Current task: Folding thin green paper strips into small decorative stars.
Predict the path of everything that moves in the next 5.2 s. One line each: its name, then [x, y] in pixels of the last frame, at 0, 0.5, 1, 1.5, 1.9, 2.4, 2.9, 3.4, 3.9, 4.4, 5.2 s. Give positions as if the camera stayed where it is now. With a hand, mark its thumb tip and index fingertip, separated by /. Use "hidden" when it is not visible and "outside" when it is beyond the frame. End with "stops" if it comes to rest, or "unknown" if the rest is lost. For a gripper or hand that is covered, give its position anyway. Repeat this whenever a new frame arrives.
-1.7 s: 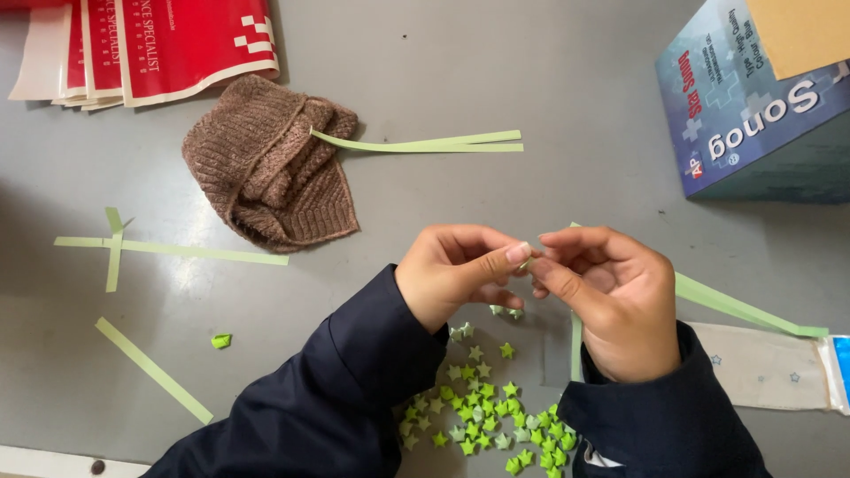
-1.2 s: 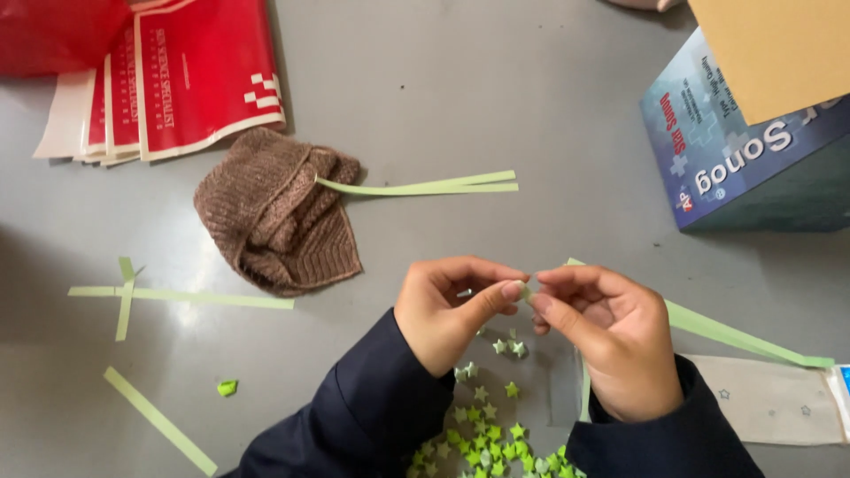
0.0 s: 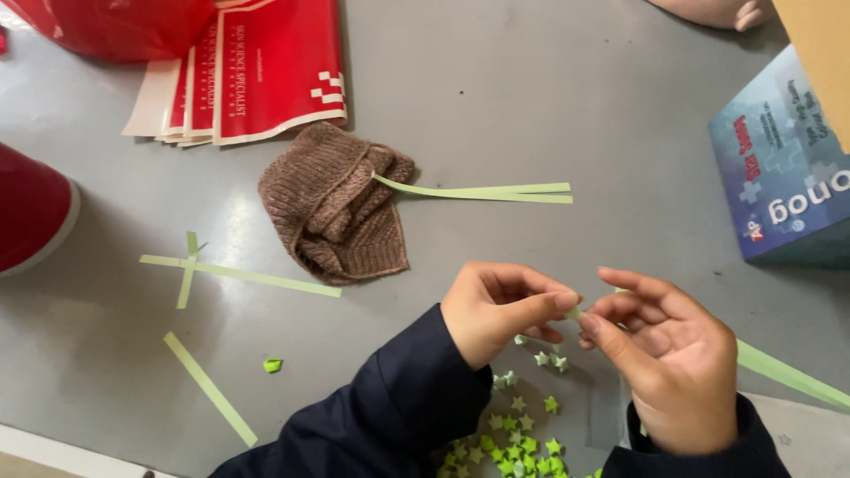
left hand: [573, 298]/[572, 301] [578, 308]/[595, 302] [572, 294]/[578, 296] [585, 307]/[600, 310] [578, 293]/[583, 300] [577, 298]/[580, 297] [578, 301]/[586, 293] [575, 297]/[580, 299] [578, 306]/[588, 308] [581, 305]/[597, 300] [574, 305]/[585, 308]
right hand: [588, 320]/[599, 276] [590, 313]/[603, 281] [586, 318]/[598, 281] [579, 318]/[602, 288] [588, 315]/[598, 286] [589, 318]/[604, 288] [597, 311]/[609, 285] [592, 312]/[611, 288] [593, 319]/[608, 293] [588, 314]/[608, 302] [597, 316]/[598, 309]

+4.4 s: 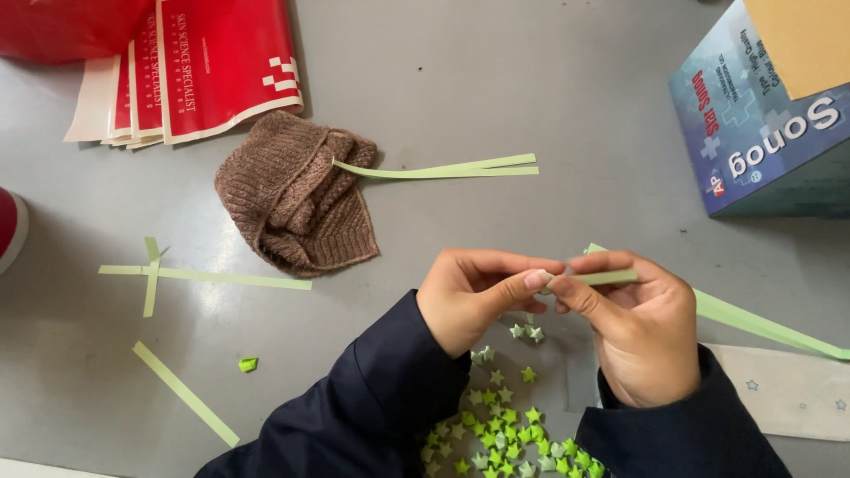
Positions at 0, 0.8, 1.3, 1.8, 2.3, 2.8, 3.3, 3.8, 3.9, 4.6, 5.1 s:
right hand: [554, 284]/[572, 270] [562, 285]/[563, 278] [565, 274]/[565, 271] [570, 280]/[561, 284] [557, 280]/[563, 281] [563, 275]/[557, 276] [557, 280]/[562, 284] [566, 271]/[566, 272] [565, 272]/[565, 273] [567, 277]/[556, 279] [565, 280]/[553, 282]

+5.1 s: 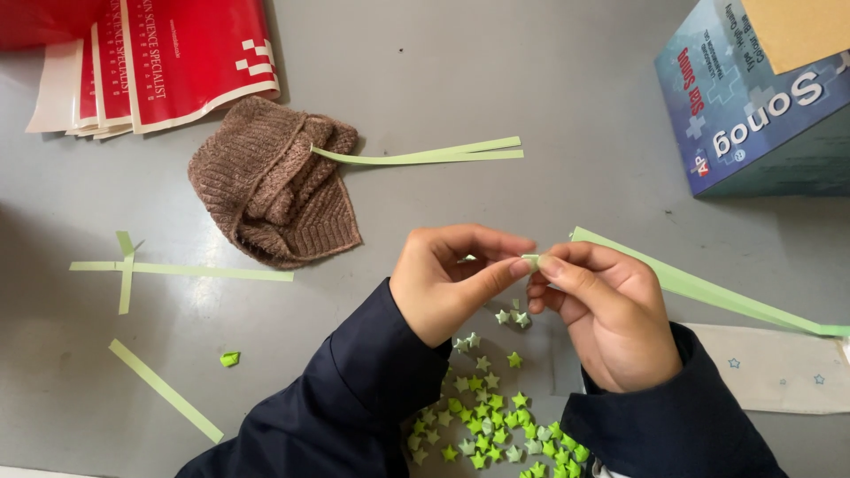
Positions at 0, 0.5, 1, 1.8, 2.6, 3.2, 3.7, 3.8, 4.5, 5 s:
pale green paper strip folded into a star: [531, 263] [529, 271] [535, 271] [538, 274] [537, 269] [539, 271] [545, 268] [545, 268] [530, 284] [527, 294]
left hand: [527, 266]/[531, 249] [517, 268]/[516, 234] [541, 288]/[521, 253] [505, 269]/[523, 269] [505, 266]/[528, 269] [512, 270]/[522, 271] [513, 266]/[522, 272] [514, 265]/[527, 269] [512, 294]/[513, 270] [507, 313]/[511, 279]
right hand: [550, 263]/[539, 266] [518, 292]/[533, 259] [526, 290]/[544, 270] [529, 293]/[549, 270] [530, 286]/[549, 265] [534, 290]/[547, 266] [544, 289]/[551, 259] [543, 289]/[551, 260] [531, 307]/[541, 275] [524, 314]/[539, 287]

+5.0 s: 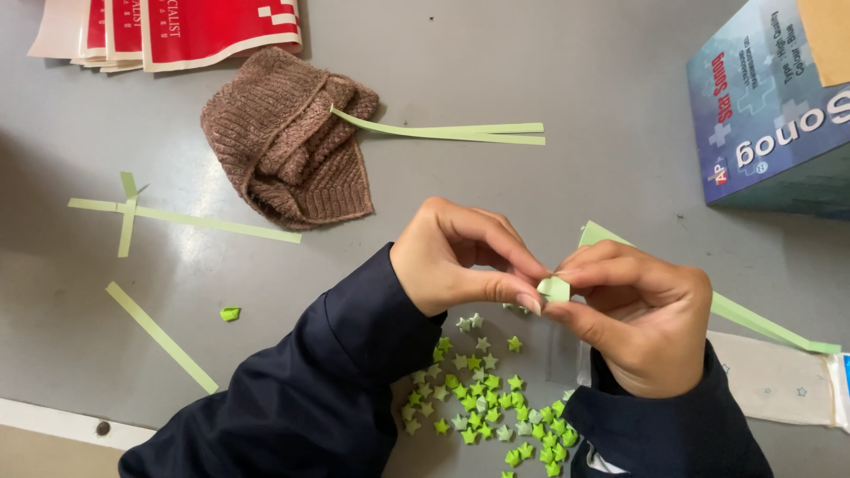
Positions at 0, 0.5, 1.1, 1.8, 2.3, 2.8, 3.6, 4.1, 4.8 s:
pale green paper strip folded into a star: [554, 289] [557, 283] [556, 283] [544, 256] [545, 266] [546, 276] [548, 276] [545, 290] [551, 269]
left hand: [534, 307]/[540, 273] [546, 280]/[544, 271] [543, 268]/[552, 273] [544, 246]/[534, 253] [545, 256]/[530, 263] [557, 298]/[570, 266] [558, 284]/[556, 273] [537, 293]/[540, 286] [553, 270]/[552, 260]
right hand: [546, 310]/[565, 284] [540, 301]/[567, 277] [536, 299]/[569, 275] [561, 262]/[552, 262] [559, 269]/[553, 271] [563, 276]/[553, 276] [560, 279]/[561, 288] [550, 294]/[551, 303] [558, 277]/[554, 272]

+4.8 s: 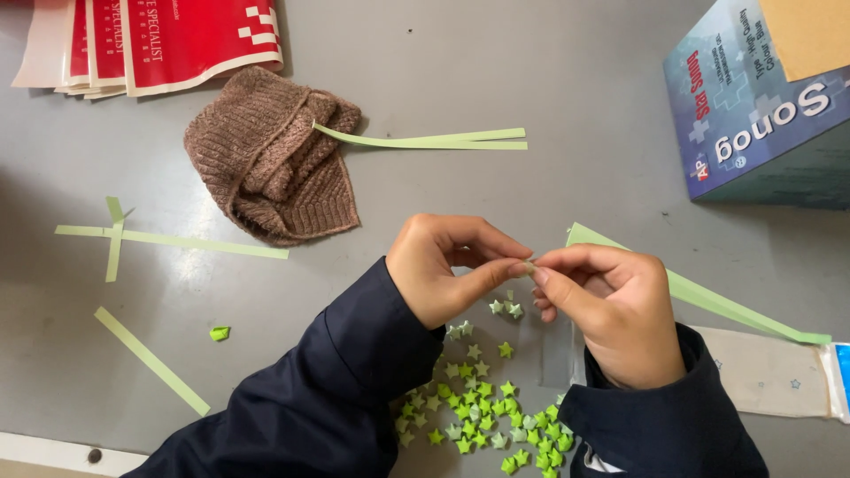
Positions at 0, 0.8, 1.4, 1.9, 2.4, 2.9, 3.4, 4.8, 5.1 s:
pale green paper strip folded into a star: [527, 266] [511, 283] [516, 286] [515, 273] [514, 275] [523, 269] [519, 266] [510, 234] [523, 242]
left hand: [527, 266]/[527, 257] [509, 287]/[525, 277] [508, 290]/[524, 280] [519, 280]/[529, 266] [515, 282]/[527, 269] [519, 274]/[522, 267] [516, 274]/[519, 257] [514, 234]/[511, 231] [517, 240]/[511, 215]
right hand: [536, 274]/[533, 269] [526, 282]/[525, 290] [540, 293]/[532, 301] [525, 276]/[519, 275] [526, 274]/[523, 283] [524, 271]/[526, 280] [530, 270]/[525, 282] [575, 238]/[573, 236] [519, 264]/[529, 235]

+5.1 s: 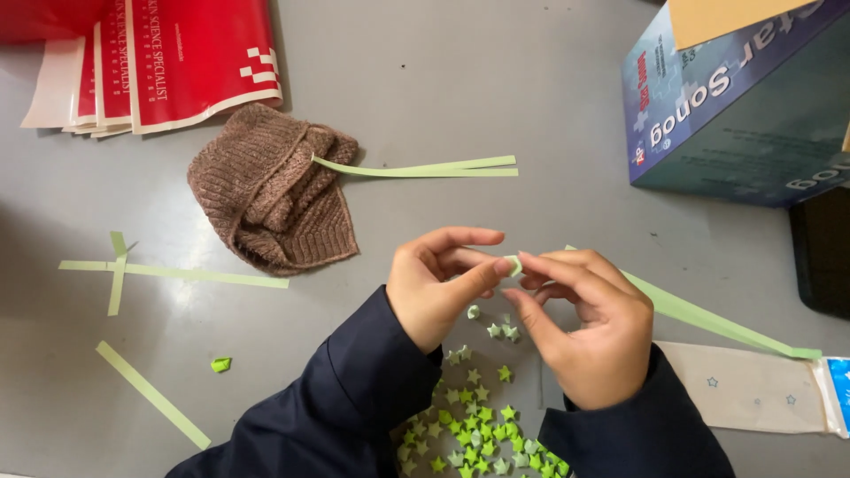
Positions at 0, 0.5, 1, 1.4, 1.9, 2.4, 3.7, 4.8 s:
pale green paper strip folded into a star: [513, 266] [521, 271] [521, 275] [529, 275] [531, 277] [529, 281] [542, 293] [537, 304]
left hand: [507, 264]/[501, 240] [518, 275]/[514, 252] [519, 278]/[516, 249] [509, 265]/[513, 249] [508, 270]/[513, 274] [504, 272]/[511, 279] [512, 283]/[513, 283] [513, 293]/[513, 301]
right hand: [510, 288]/[518, 259] [520, 276]/[524, 259] [516, 278]/[524, 265] [523, 286]/[536, 264] [524, 290]/[535, 264] [521, 293]/[530, 270] [529, 316]/[538, 283] [519, 322]/[528, 297]

